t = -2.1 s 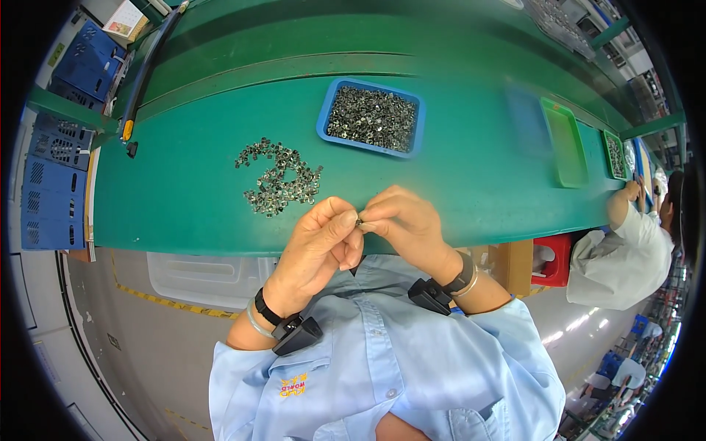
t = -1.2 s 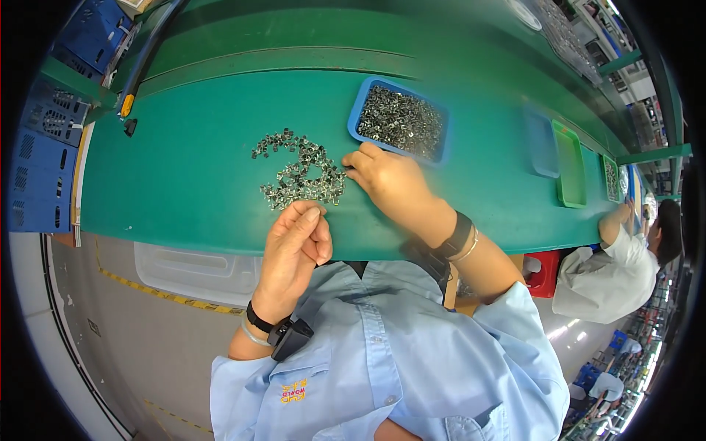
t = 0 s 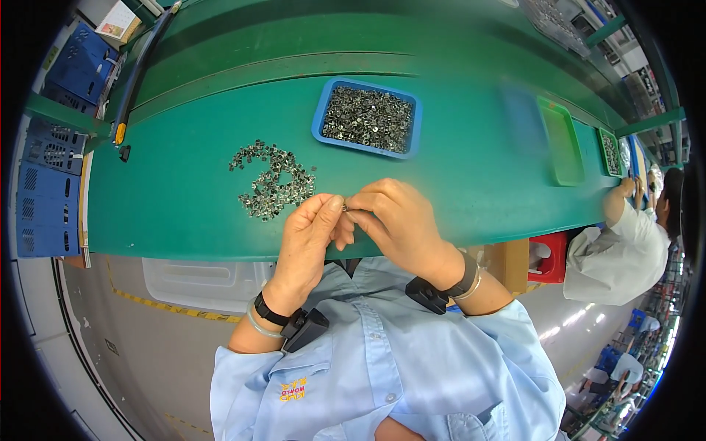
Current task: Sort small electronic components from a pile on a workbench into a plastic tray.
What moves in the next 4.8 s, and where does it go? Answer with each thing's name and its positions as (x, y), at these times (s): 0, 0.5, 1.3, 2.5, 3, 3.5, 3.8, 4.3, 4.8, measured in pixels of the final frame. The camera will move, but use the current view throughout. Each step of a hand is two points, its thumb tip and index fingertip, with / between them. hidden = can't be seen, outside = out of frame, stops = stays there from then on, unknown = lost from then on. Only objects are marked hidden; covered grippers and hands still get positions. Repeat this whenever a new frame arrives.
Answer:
small round metal component: (345, 206) (345, 208) (347, 220) (353, 227) hidden hidden hidden hidden hidden
small round metal component: (314, 169) (314, 169) (314, 169) (314, 169) (314, 169) (317, 170) (328, 181) (350, 203) (346, 211)
left hand: (335, 199)/(349, 209) (332, 198)/(346, 207) (332, 215)/(341, 217) (339, 217)/(346, 222) (296, 217)/(306, 219) (300, 214)/(311, 216) (329, 199)/(340, 203) (339, 202)/(354, 212) (336, 207)/(345, 211)
right hand: (356, 218)/(356, 205) (356, 217)/(356, 207) (353, 227)/(355, 217) (355, 228)/(359, 222) (374, 146)/(375, 134) (328, 175)/(326, 167) (346, 211)/(343, 200) (358, 212)/(360, 199) (356, 217)/(358, 208)

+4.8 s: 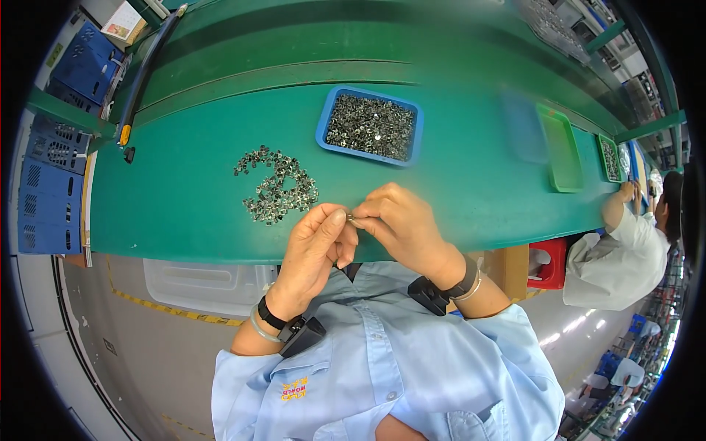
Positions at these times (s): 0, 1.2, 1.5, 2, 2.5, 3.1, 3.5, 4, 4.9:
small round metal component: hidden hidden hidden hidden hidden hidden (314, 179) (324, 185) (347, 197)
left hand: (340, 212)/(348, 216) (329, 219)/(340, 224) (334, 223)/(345, 226) (332, 222)/(343, 227) (336, 219)/(346, 225) (301, 222)/(311, 222) (300, 222)/(309, 222) (339, 207)/(349, 204) (335, 199)/(345, 195)
right hand: (359, 223)/(360, 213) (353, 232)/(353, 223) (356, 234)/(356, 227) (355, 233)/(357, 226) (355, 230)/(357, 222) (387, 144)/(386, 134) (323, 182)/(321, 174) (353, 210)/(354, 198) (353, 205)/(351, 190)

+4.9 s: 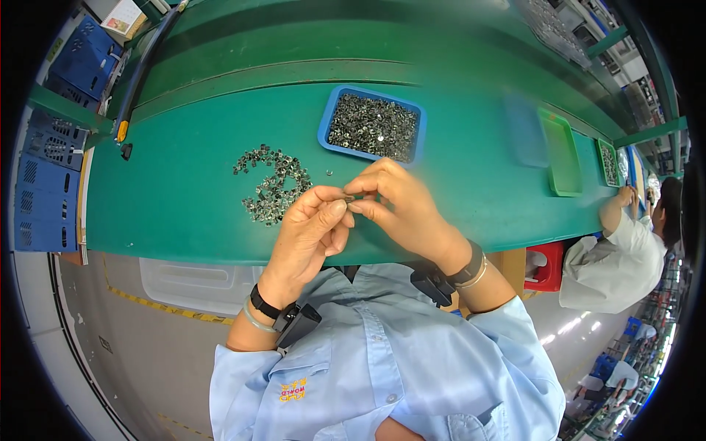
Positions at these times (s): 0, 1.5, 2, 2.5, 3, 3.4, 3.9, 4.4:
small round metal component: (349, 200) (348, 221) (351, 217) (352, 227) (357, 225) (355, 224) (348, 225) (342, 233)
left hand: (337, 201)/(346, 197) (336, 216)/(343, 217) (337, 215)/(345, 220) unknown
right hand: (355, 207)/(353, 192) (353, 228)/(353, 216) (357, 225)/(359, 214) (356, 234)/(361, 225) (358, 231)/(363, 225) (360, 230)/(363, 221) (359, 230)/(359, 221) (354, 239)/(351, 229)

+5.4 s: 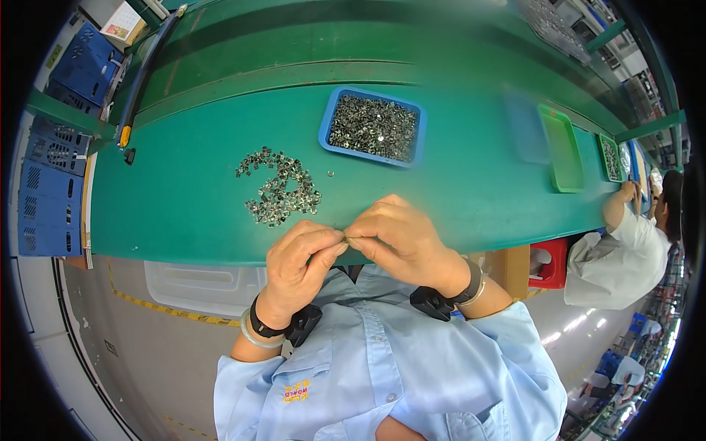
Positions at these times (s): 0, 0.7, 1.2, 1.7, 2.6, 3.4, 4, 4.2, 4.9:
small round metal component: (331, 173) (331, 173) (331, 173) (330, 175) (356, 213) (362, 223) (363, 227) (363, 228) (359, 234)
left hand: (342, 246)/(338, 236) (343, 242)/(337, 232) (339, 230)/(338, 218) (322, 231)/(324, 222) (344, 209)/(355, 208) (351, 219)/(357, 221) (349, 223)/(355, 226) (349, 224)/(355, 228) (347, 230)/(350, 234)
right hand: (355, 243)/(352, 236) (357, 242)/(354, 235) (379, 162)/(378, 157) (338, 183)/(340, 173) (365, 222)/(356, 187) (368, 227)/(367, 215) (367, 232)/(365, 222) (370, 231)/(369, 223) (364, 239)/(364, 231)

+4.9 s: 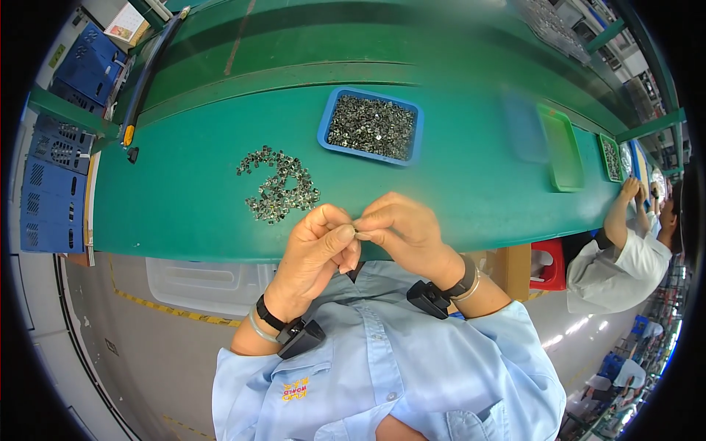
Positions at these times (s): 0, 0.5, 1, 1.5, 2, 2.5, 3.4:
small round metal component: (355, 229) (356, 224) (359, 230) (349, 221) (344, 218) (342, 225) (344, 224)
left hand: (343, 225)/(346, 229) (340, 218)/(349, 228) (345, 224)/(348, 231) (339, 224)/(341, 220) (336, 224)/(338, 219) (337, 233)/(333, 226) (338, 231)/(337, 227)
right hand: (360, 235)/(360, 226) (361, 230)/(362, 221) (359, 237)/(364, 228) (358, 227)/(359, 218) (356, 223)/(353, 213) (353, 230)/(352, 223) (355, 232)/(352, 222)

